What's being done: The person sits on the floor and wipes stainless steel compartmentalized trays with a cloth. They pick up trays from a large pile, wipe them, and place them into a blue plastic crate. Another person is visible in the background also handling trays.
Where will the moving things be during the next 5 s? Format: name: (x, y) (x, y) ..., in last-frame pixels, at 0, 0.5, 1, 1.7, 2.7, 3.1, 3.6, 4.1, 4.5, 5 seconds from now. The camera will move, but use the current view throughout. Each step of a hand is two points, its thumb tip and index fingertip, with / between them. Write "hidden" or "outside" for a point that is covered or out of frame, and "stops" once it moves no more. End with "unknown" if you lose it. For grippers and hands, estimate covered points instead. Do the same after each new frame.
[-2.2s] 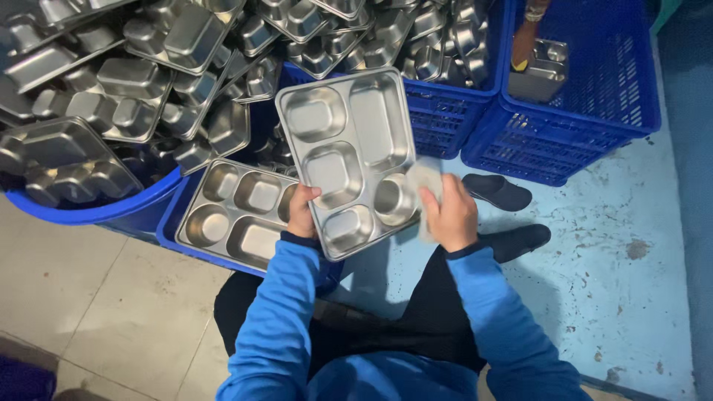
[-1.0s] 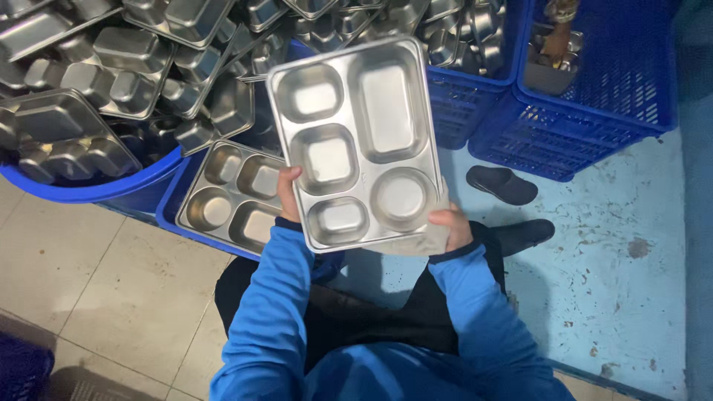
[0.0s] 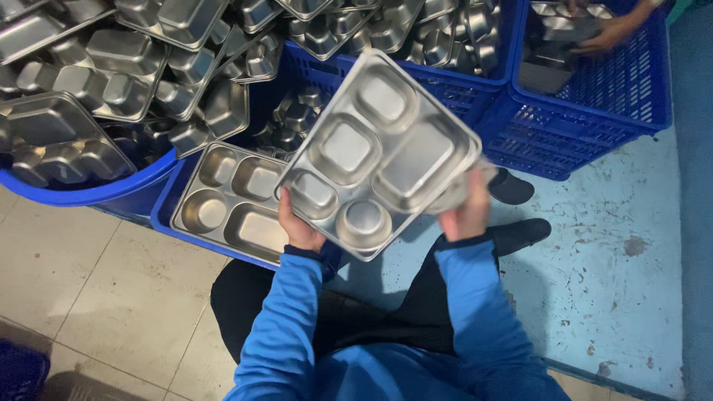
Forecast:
grey wiping cloth: (459, 192) (471, 163) (476, 189) (471, 195) (319, 223) (303, 240) (290, 297) outside outside outside
steel compartment tray: (379, 154) (381, 174) (433, 197) (403, 181) (222, 224) (210, 220) (138, 269) outside outside outside
stack of steel compartment trays: (234, 203) (234, 203) (234, 203) (234, 203) (224, 234) (209, 227) (131, 277) outside outside outside
left hand: (282, 189)/(302, 173) (293, 190)/(312, 178) (388, 252)/(389, 210) (301, 199)/(324, 187) (227, 249)/(181, 234) (222, 249)/(166, 252) (213, 309)/(183, 285) outside outside outside
right hand: (476, 174)/(463, 153) (460, 173)/(465, 156) (503, 175)/(474, 151) (487, 181)/(473, 165) (318, 216)/(324, 205) (286, 234)/(289, 220) (273, 276)/(277, 256) outside outside outside

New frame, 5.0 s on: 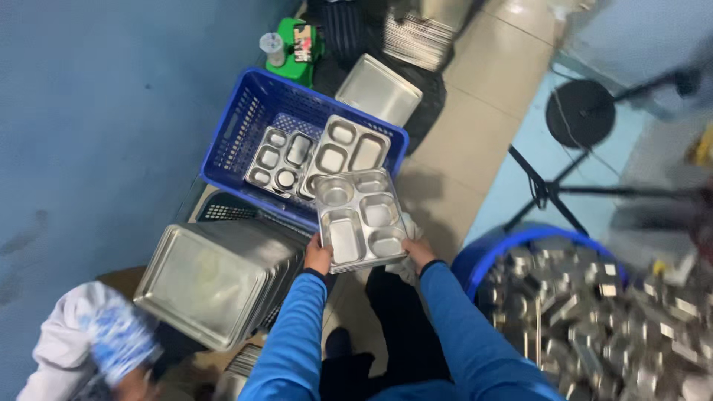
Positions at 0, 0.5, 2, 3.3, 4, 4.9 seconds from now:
grey wiping cloth: (408, 245) (388, 164) (362, 150) outside outside outside
steel compartment tray: (360, 218) (346, 168) (319, 156) (541, 390) stops
stack of steel compartment trays: (360, 223) (345, 167) hidden hidden hidden hidden
left hand: (332, 243)/(327, 227) (344, 195)/(322, 177) (330, 195)/(308, 195) outside outside outside
right hand: (399, 237)/(397, 228) (386, 176)/(390, 161) (374, 153)/(371, 150) outside outside outside

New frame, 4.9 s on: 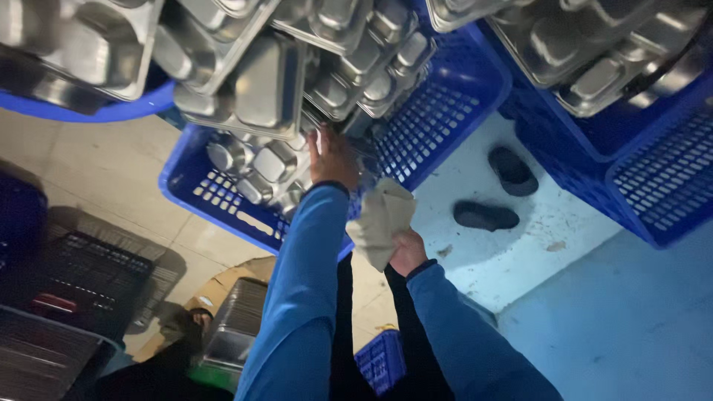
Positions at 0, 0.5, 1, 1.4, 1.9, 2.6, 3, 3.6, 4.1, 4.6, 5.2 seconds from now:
grey wiping cloth: (381, 221) (373, 236) (397, 203) (383, 183) (372, 267) outside outside outside outside outside outside
steel compartment tray: (354, 167) (345, 179) (370, 191) (376, 140) (370, 201) outside outside outside hidden hidden hidden
left hand: (355, 162)/(343, 131) (341, 180)/(332, 168) (376, 203)/(377, 198) (373, 177)/(359, 157) (345, 165)/(366, 166) outside/(359, 385) outside outside unknown
right hand: (396, 235)/(384, 216) (390, 251)/(379, 234) (365, 225)/(378, 198) (383, 188)/(385, 179) (362, 313)/(370, 248) outside outside outside outside unknown

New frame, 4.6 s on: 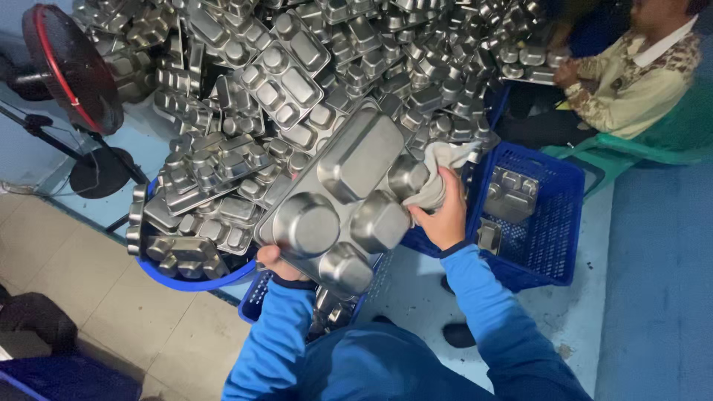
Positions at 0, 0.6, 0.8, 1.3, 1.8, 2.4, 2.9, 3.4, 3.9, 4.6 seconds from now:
grey wiping cloth: (440, 173) (461, 168) (406, 201) (427, 220) (396, 251) (410, 242) (400, 211) (407, 177) (380, 205) (364, 238)
steel compartment tray: (343, 200) (378, 233) (389, 210) (341, 226) (364, 205) (370, 189) (363, 201) (360, 231) (365, 232) (361, 212)
left hand: (271, 248)/(297, 200) (336, 280)/(362, 213) (377, 277)/(378, 200) (276, 251)/(303, 209) (369, 276)/(363, 210) (302, 222)/(319, 207) (301, 224)/(314, 200) (311, 236)/(323, 211) (331, 238)/(336, 217) (322, 209)/(327, 194)
right hand: (410, 207)/(441, 170) (495, 175)/(472, 153) (429, 213)/(409, 184) (428, 181)/(417, 183) (398, 233)/(379, 231) (405, 226)/(403, 221) (372, 239)/(383, 215) (384, 216)/(395, 190) (365, 264)/(368, 222) (355, 296)/(349, 250)

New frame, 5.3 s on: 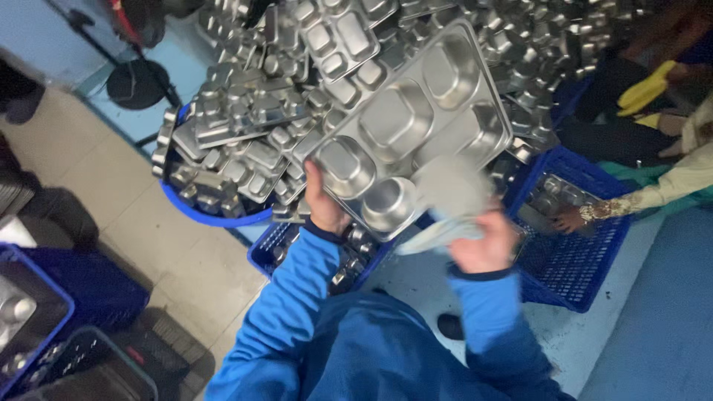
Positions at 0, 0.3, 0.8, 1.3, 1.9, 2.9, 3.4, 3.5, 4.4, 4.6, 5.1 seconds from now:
grey wiping cloth: (448, 200) (414, 218) (321, 270) (321, 237) (329, 221) (303, 210) (302, 255) (278, 273) (196, 339) (138, 353) (162, 329)
steel compartment tray: (407, 131) (359, 127) (296, 169) (302, 169) (337, 172) (260, 140) (242, 155) (230, 163) (172, 330) (102, 342) (27, 334)
left hand: (308, 161)/(336, 140) (244, 195)/(271, 165) (200, 253)/(215, 221) (256, 233)/(246, 205) (304, 205)/(302, 182) (229, 229)/(224, 197) (181, 251)/(191, 218) (173, 267)/(174, 235) outside outside (125, 356)/(138, 349)
right hand: (481, 218)/(470, 184) (441, 208)/(427, 193) (308, 224)/(308, 205) (332, 237)/(327, 205) (344, 273)/(322, 250) (318, 209)/(311, 181) (308, 243)/(296, 218) (279, 257)/(264, 230) (171, 334)/(167, 328) (102, 346)/(97, 337) (166, 324)/(155, 317)

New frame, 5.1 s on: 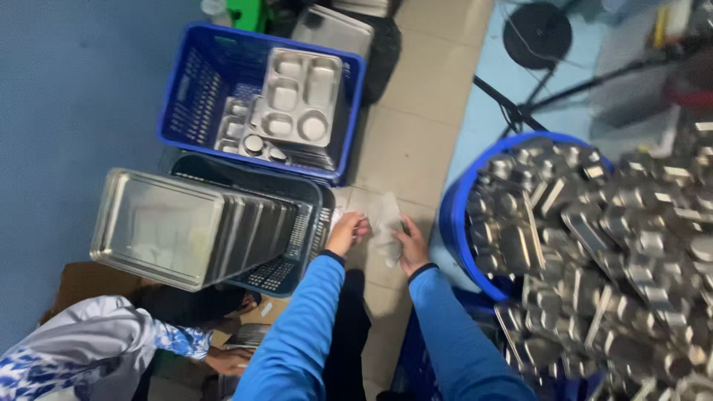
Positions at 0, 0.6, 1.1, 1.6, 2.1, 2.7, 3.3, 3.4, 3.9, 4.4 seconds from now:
grey wiping cloth: (387, 228) (542, 339) outside outside outside outside outside outside outside outside
left hand: (360, 212)/(364, 215) (550, 328)/(551, 315) outside outside outside outside outside outside outside outside
right hand: (394, 233)/(394, 214) (552, 348)/(563, 347) outside outside outside outside outside outside outside outside

